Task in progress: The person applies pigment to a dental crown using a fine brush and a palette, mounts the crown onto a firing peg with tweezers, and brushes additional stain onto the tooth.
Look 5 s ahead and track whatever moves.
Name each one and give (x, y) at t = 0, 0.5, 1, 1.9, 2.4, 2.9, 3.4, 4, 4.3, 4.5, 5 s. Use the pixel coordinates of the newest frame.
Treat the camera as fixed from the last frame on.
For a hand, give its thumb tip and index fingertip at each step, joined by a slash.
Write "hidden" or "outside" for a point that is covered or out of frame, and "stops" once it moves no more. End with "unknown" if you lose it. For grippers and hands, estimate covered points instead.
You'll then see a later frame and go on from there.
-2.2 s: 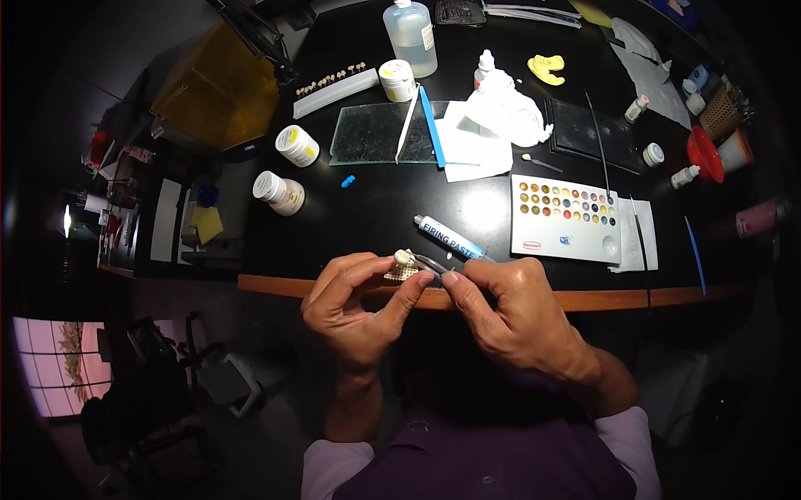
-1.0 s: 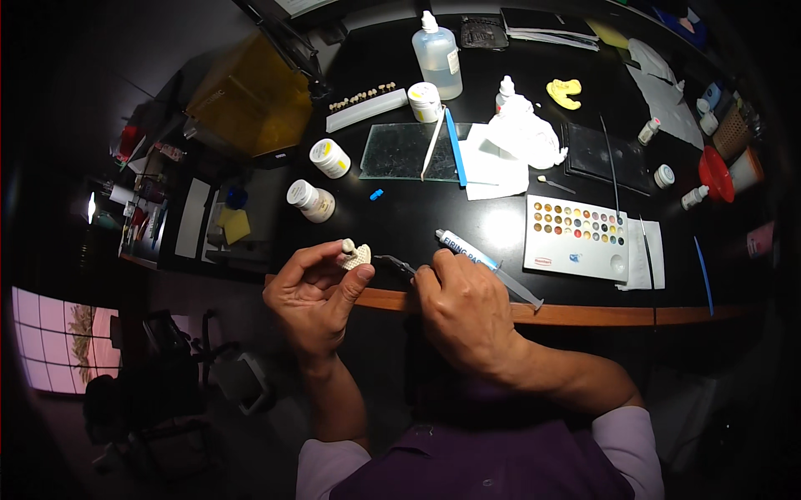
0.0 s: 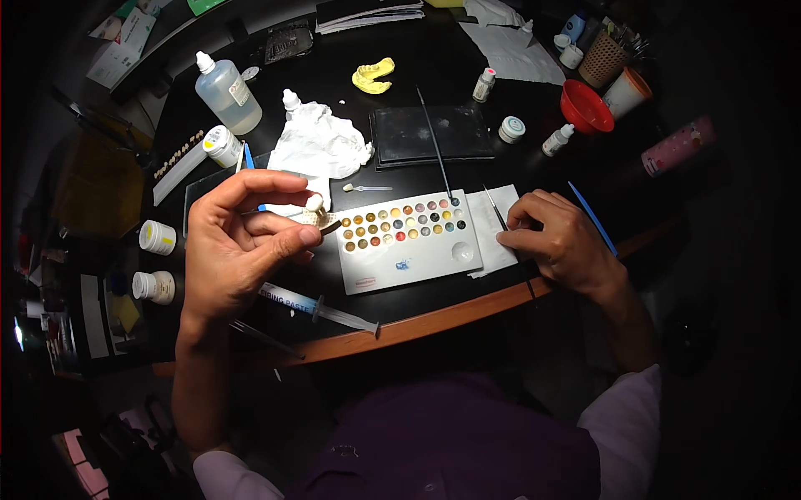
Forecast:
small honeycomb firing tray with dental crown on pegs: (318, 215) (330, 220) (327, 225) (337, 226) (351, 231) (358, 237) stops
fine black-handled brush: (504, 226) (542, 267) (541, 266) (543, 266) (516, 252) (464, 270) (460, 278) stops
left hand: (309, 227)/(297, 181) (319, 228)/(309, 187) (316, 234)/(306, 194) (327, 240)/(317, 200) (345, 245)/(338, 203) (356, 256)/(354, 217) stops
right hand: (525, 235)/(511, 237) (528, 263)/(536, 252) (510, 263)/(502, 258) (511, 263)/(503, 259) (492, 255)/(481, 241) (416, 261)/(424, 249) (419, 259)/(421, 253) (412, 258)/(414, 250) (411, 260)/(416, 253) (410, 254)/(418, 248) (410, 251)/(420, 246)

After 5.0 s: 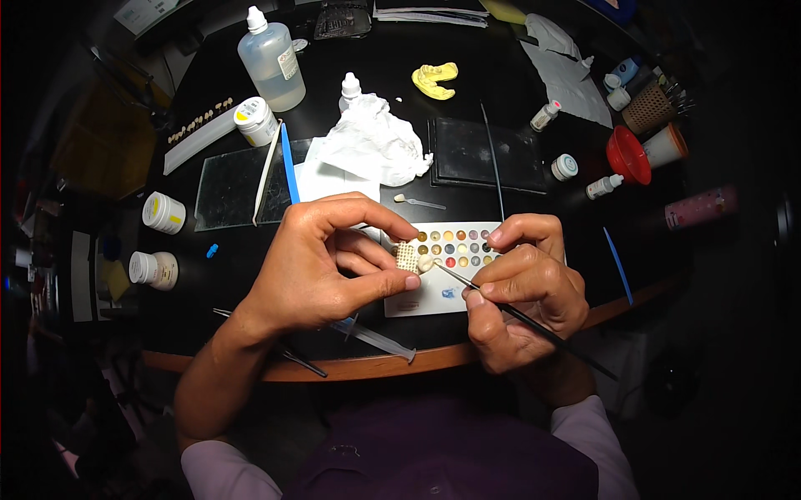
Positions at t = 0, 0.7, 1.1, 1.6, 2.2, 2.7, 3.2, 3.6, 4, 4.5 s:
small honeycomb firing tray with dental crown on pegs: (411, 257) (424, 260) (423, 259) (418, 254) (410, 245) (404, 245) (402, 249) (398, 254) (395, 241) (385, 250)
fine black-handled brush: (526, 320) (491, 312) (492, 314) (513, 309) (568, 326) (562, 330) (560, 331) (559, 332) (560, 331) (566, 333)
left hand: (407, 279)/(408, 236) (406, 268)/(411, 213) (406, 267)/(411, 211) (400, 253)/(408, 204) (398, 242)/(399, 196) (393, 241)/(396, 194) (397, 247)/(398, 180) (395, 254)/(394, 172) (391, 237)/(388, 169) (379, 248)/(387, 173)
right hand: (472, 285)/(492, 287) (453, 292)/(469, 287) (457, 292)/(470, 288) (477, 274)/(499, 277) (542, 300)/(546, 295) (537, 306)/(539, 304) stops

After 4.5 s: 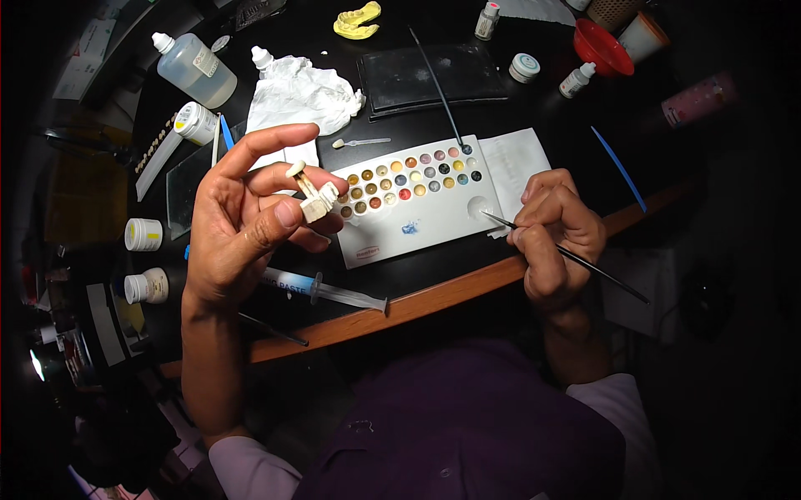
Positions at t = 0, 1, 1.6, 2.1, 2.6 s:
small honeycomb firing tray with dental crown on pegs: (317, 200) (325, 204) (328, 204) (340, 203) (338, 203)
fine black-handled brush: (567, 254) (562, 248) (563, 250) (438, 261) (431, 260)
left hand: (294, 198)/(307, 124) (306, 202)/(310, 128) (306, 203)/(312, 127) (321, 206)/(330, 130) (320, 205)/(330, 128)
right hand: (528, 224)/(528, 229) (522, 222)/(524, 226) (525, 225)/(528, 230) (378, 223)/(392, 214) (375, 218)/(374, 214)

